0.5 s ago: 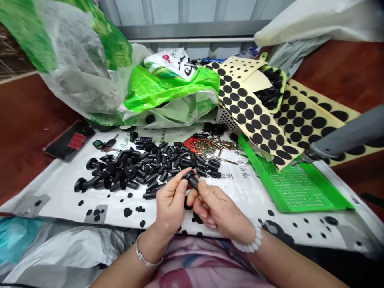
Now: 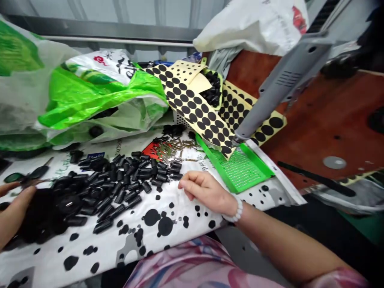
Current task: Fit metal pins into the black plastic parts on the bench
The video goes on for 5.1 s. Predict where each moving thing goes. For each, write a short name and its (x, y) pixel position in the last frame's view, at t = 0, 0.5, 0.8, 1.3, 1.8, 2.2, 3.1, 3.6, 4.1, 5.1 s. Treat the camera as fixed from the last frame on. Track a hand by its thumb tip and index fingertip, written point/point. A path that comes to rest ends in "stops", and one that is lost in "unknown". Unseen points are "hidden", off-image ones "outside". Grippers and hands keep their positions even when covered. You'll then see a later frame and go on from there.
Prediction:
black plastic disc: hidden hidden hidden hidden (189, 180) (186, 189) (172, 189) (167, 193) (172, 202) (171, 202)
metal pin: hidden hidden hidden hidden hidden hidden (180, 155) (177, 186) (175, 192) (172, 202)
black plastic disc: hidden hidden hidden (176, 135) (188, 152) stops
right hand: (179, 179)/(182, 190) (164, 137)/(165, 138) (167, 134)/(168, 128) (179, 136)/(175, 133) (190, 184)/(192, 173) (194, 171)/(192, 170) (189, 159)/(182, 159) (185, 185)/(178, 185) (185, 202)/(174, 206) (179, 201)/(174, 203)

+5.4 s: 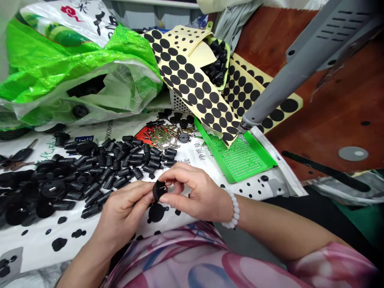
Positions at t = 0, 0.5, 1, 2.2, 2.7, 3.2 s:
black plastic disc: (160, 190) (159, 191) (164, 196) (128, 211) (142, 196) (151, 187)
metal pin: (163, 188) (161, 190) hidden (115, 210) (133, 197) (144, 190)
black plastic sleeve: hidden hidden hidden (105, 211) (114, 218) (103, 236)
left hand: (153, 193)/(164, 188) (153, 193)/(162, 189) (161, 195)/(173, 193) (108, 213)/(107, 202) (124, 221)/(115, 207) (112, 239)/(110, 224)
right hand: (162, 200)/(158, 184) (153, 212)/(154, 179) (170, 197)/(167, 195) (137, 202)/(130, 205) unknown

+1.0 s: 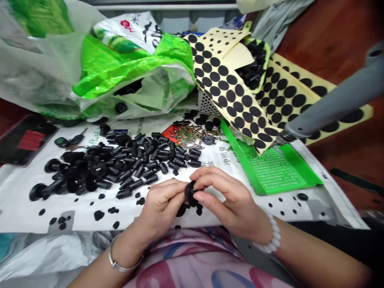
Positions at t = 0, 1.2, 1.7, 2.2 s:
black plastic disc: (191, 193) (161, 199) (170, 189) (175, 182)
metal pin: hidden (150, 196) (162, 188) (169, 184)
black plastic sleeve: hidden (134, 196) (141, 204) (132, 217)
left hand: (187, 191)/(197, 192) (137, 198)/(137, 189) (149, 209)/(143, 195) (139, 222)/(138, 208)
right hand: (198, 194)/(195, 192) (168, 192)/(164, 194) unknown

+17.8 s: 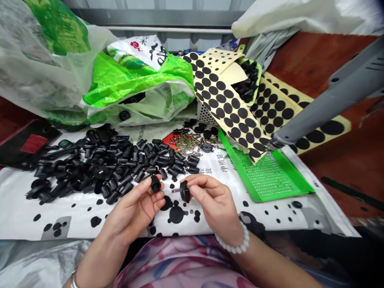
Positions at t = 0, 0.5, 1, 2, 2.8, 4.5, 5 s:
black plastic disc: (185, 191) (176, 201) (174, 210) (178, 200) (182, 195) hidden hidden
metal pin: (176, 190) (179, 200) (183, 210) hidden (188, 196) hidden hidden
black plastic sleeve: (156, 185) (167, 195) (165, 205) (168, 200) (172, 196) hidden hidden
left hand: (155, 181)/(160, 177) (165, 194)/(169, 190) (165, 202)/(170, 204) (171, 202)/(169, 197) (172, 200)/(173, 194) unknown
right hand: (193, 188)/(190, 189) (183, 206)/(177, 201) (182, 222)/(169, 199) (175, 198)/(178, 204) (178, 200)/(174, 191) (186, 148)/(183, 148) (209, 145)/(206, 146)

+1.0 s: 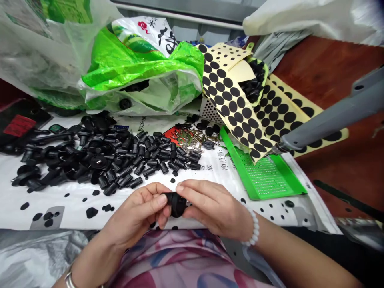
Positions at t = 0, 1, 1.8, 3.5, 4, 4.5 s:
black plastic disc: (178, 204) (180, 194) (184, 189) hidden hidden hidden
metal pin: (187, 204) hidden (190, 190) hidden hidden hidden
black plastic sleeve: (169, 198) (171, 194) (174, 190) hidden hidden hidden
black plastic disc: (209, 145) (209, 145) (209, 145) hidden hidden (208, 162)
left hand: (170, 196)/(172, 198) (174, 196)/(171, 190) (174, 194)/(175, 188) unknown
right hand: (187, 216)/(175, 193) (180, 192)/(179, 198) (181, 195)/(175, 185) (191, 142)/(186, 142) (211, 142)/(207, 142) (208, 166)/(207, 160)

